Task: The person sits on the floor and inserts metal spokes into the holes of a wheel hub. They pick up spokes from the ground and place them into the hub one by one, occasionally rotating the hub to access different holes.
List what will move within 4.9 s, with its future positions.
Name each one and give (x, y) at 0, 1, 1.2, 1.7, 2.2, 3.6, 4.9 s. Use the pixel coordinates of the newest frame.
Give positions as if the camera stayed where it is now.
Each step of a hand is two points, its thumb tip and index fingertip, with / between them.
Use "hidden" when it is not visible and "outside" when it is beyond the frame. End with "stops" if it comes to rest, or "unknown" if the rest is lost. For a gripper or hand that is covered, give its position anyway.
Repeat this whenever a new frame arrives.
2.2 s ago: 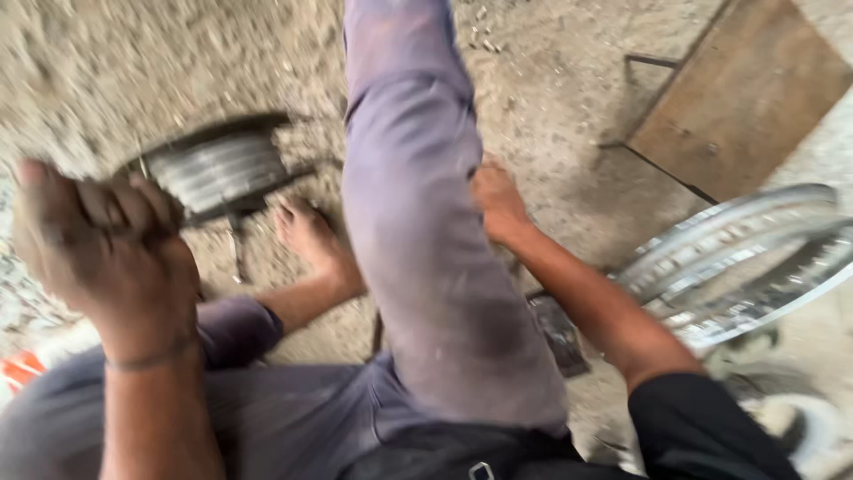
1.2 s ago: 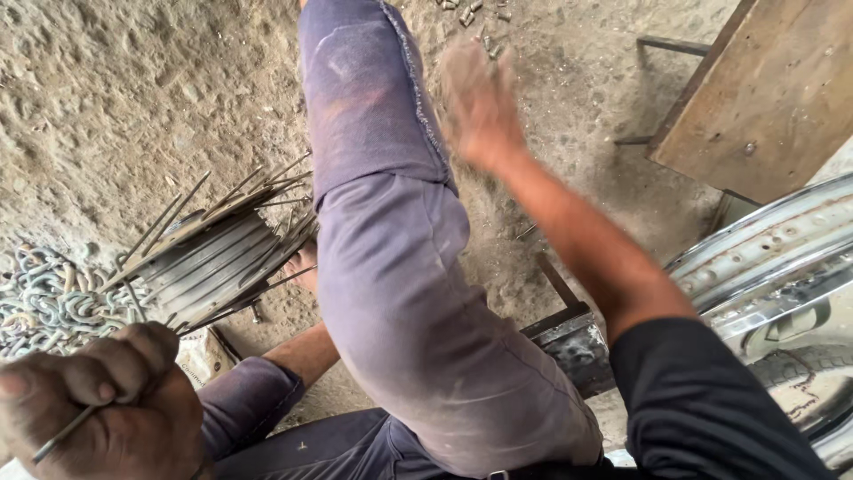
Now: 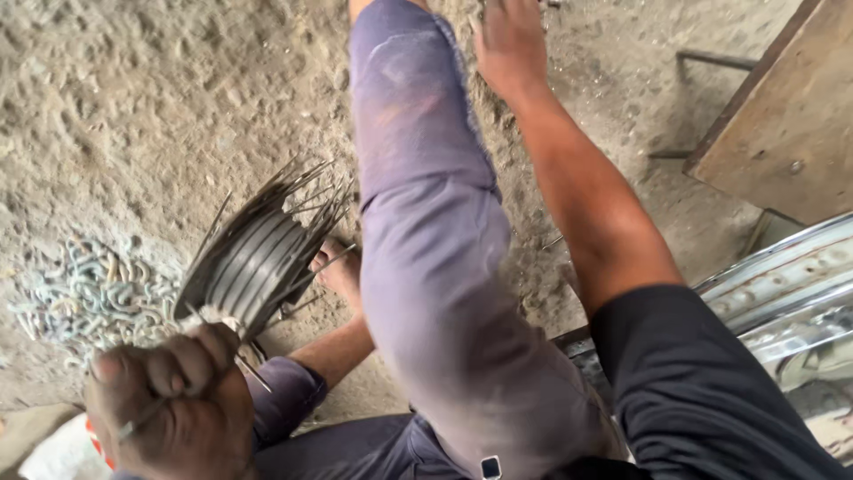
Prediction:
silver wheel hub: (253, 264) (364, 103) (390, 38) (356, 14) (298, 22) (386, 59) (381, 46)
left hand: (88, 365)/(156, 404) (72, 324)/(84, 306) (246, 282)/(175, 272) (281, 316)/(201, 175) (254, 250)/(184, 178) (311, 209)/(228, 137) (171, 264)/(96, 267)
right hand: (476, 24)/outside (346, 229)/(341, 104) (454, 117)/outside (440, 210)/(557, 27) (595, 174)/(591, 88) outside (415, 175)/(456, 4)

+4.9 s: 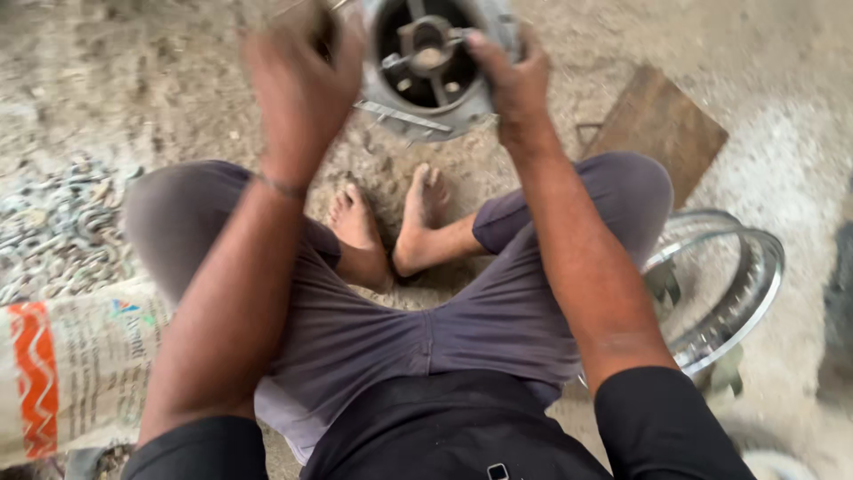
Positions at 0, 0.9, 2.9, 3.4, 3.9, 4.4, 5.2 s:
silver wheel hub: (429, 60) (400, 15) (402, 41) (373, 32) (439, 61) (478, 57) (432, 42)
left hand: (363, 30)/(325, 15) (374, 49)/(379, 30) (375, 41)/(325, 56) (330, 39)/(350, 40) (403, 83)/(410, 61) (438, 64)/(396, 78) (406, 47)/(362, 78)
right hand: (480, 36)/(492, 11) (462, 78)/(495, 30) (555, 16)/(573, 8) (430, 90)/(437, 50) (485, 95)/(489, 55) outside/(522, 0) (546, 24)/(557, 0)

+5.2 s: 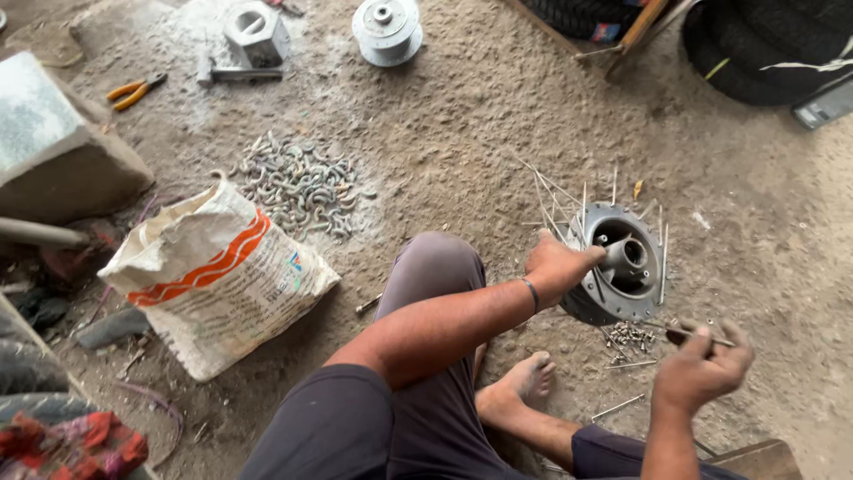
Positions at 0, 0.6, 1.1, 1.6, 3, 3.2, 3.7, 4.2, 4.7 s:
silver wheel hub: (616, 264) (626, 262) (620, 262) (618, 260) (579, 227) (585, 244) (587, 233) (596, 234) (595, 228)
left hand: (601, 253)/(549, 241) (608, 253)/(562, 248) (603, 248)/(555, 244) (607, 251)/(552, 236) (551, 221)/(561, 213) (569, 225)/(564, 215) (569, 215)/(559, 211) (576, 216)/(573, 218) (575, 211)/(569, 212)
right hand: (698, 320)/(715, 314) (655, 293)/(686, 282) (649, 316)/(675, 302) (628, 311)/(665, 287) (602, 297)/(617, 288) (612, 306)/(625, 302) (662, 286)/(668, 274) (599, 286)/(622, 282) (632, 284)/(630, 280)

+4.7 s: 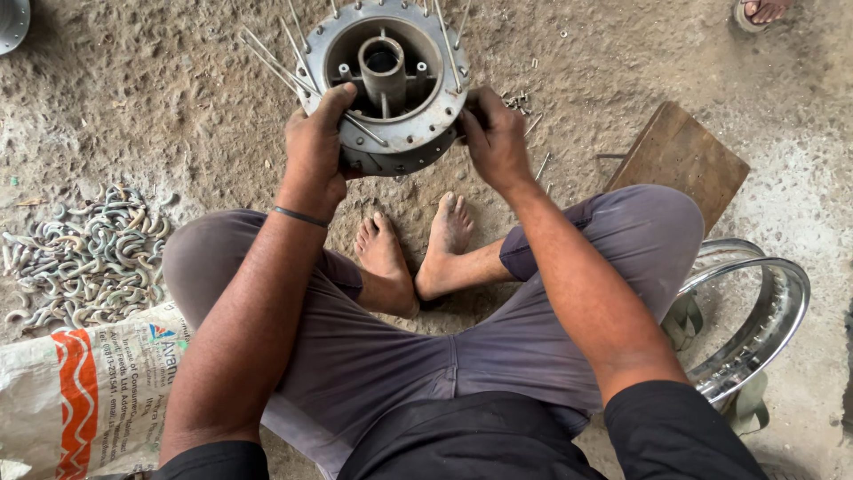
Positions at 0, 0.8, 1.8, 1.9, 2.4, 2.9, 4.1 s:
silver wheel hub: (382, 83) (413, 113) (399, 106) (400, 106) (399, 105) (402, 107) (411, 121)
left hand: (346, 88)/(349, 90) (377, 113)/(362, 102) (365, 105)/(354, 102) (366, 105)/(354, 103) (367, 105)/(350, 106) (365, 112)/(354, 106) (372, 120)/(372, 119)
right hand: (466, 98)/(463, 95) (479, 59)/(483, 63) (478, 114)/(481, 79) (475, 118)/(481, 79) (483, 83)/(485, 86) (484, 77)/(486, 98) (484, 91)/(480, 81)

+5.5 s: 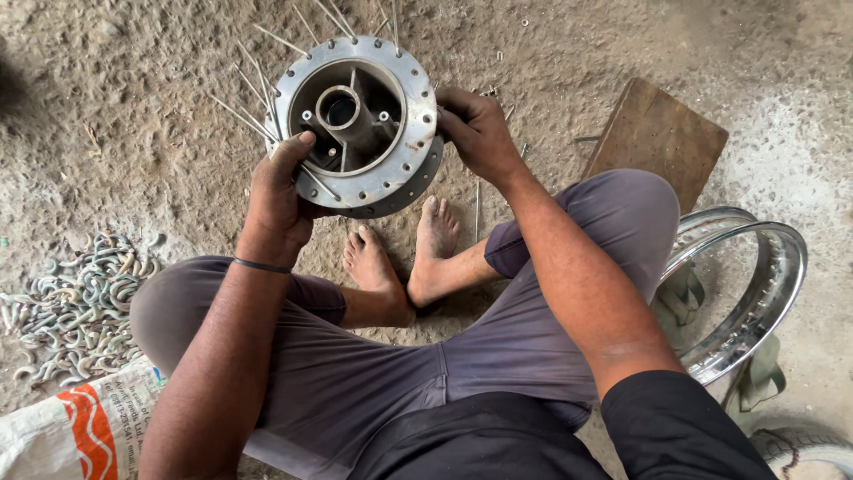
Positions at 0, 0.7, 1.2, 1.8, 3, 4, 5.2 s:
silver wheel hub: (355, 125) (379, 139) (369, 143) (358, 142) (394, 136) (340, 102) (324, 104)
left hand: (303, 138)/(323, 139) (331, 155)/(335, 138) (334, 154)/(331, 149) (322, 154)/(318, 145) (343, 126)/(342, 111) (308, 115)/(303, 102) (294, 113)/(280, 101)
right hand: (431, 110)/(423, 109) (438, 82)/(437, 96) (452, 54)/(462, 24) (459, 144)/(463, 130) (455, 98)/(445, 97) (408, 91)/(417, 82) (446, 124)/(446, 109)

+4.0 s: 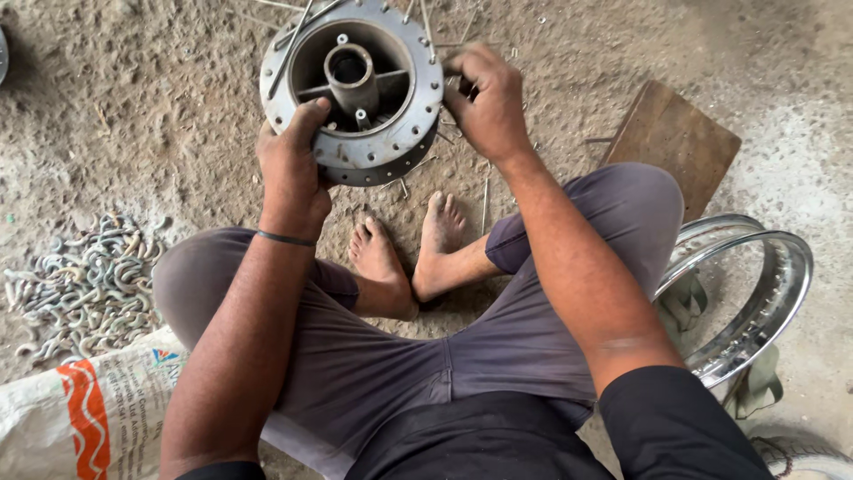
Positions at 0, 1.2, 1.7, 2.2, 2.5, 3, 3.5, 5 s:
silver wheel hub: (352, 91) (336, 93) (337, 81) (395, 44) (356, 41) (376, 83) (364, 81) (373, 96)
thin metal spoke: hidden (458, 156) (473, 120) (487, 85) (496, 64) hidden hidden hidden
thin metal spoke: hidden (389, 48) (389, 48) (389, 48) (389, 48) (389, 48) (389, 48) (505, 50)
left hand: (320, 103)/(314, 89) (305, 101)/(290, 87) (308, 95)/(283, 81) (353, 63)/(287, 86) (335, 68)/(290, 90) (345, 95)/(323, 92) (327, 97)/(325, 87) (328, 107)/(340, 98)
right hand: (422, 82)/(431, 73) (460, 118)/(460, 102) (411, 132)/(420, 105) (415, 131)/(416, 110) (523, 47)/(513, 50) (484, 105)/(473, 56) (444, 117)/(450, 80) (460, 99)/(453, 70)

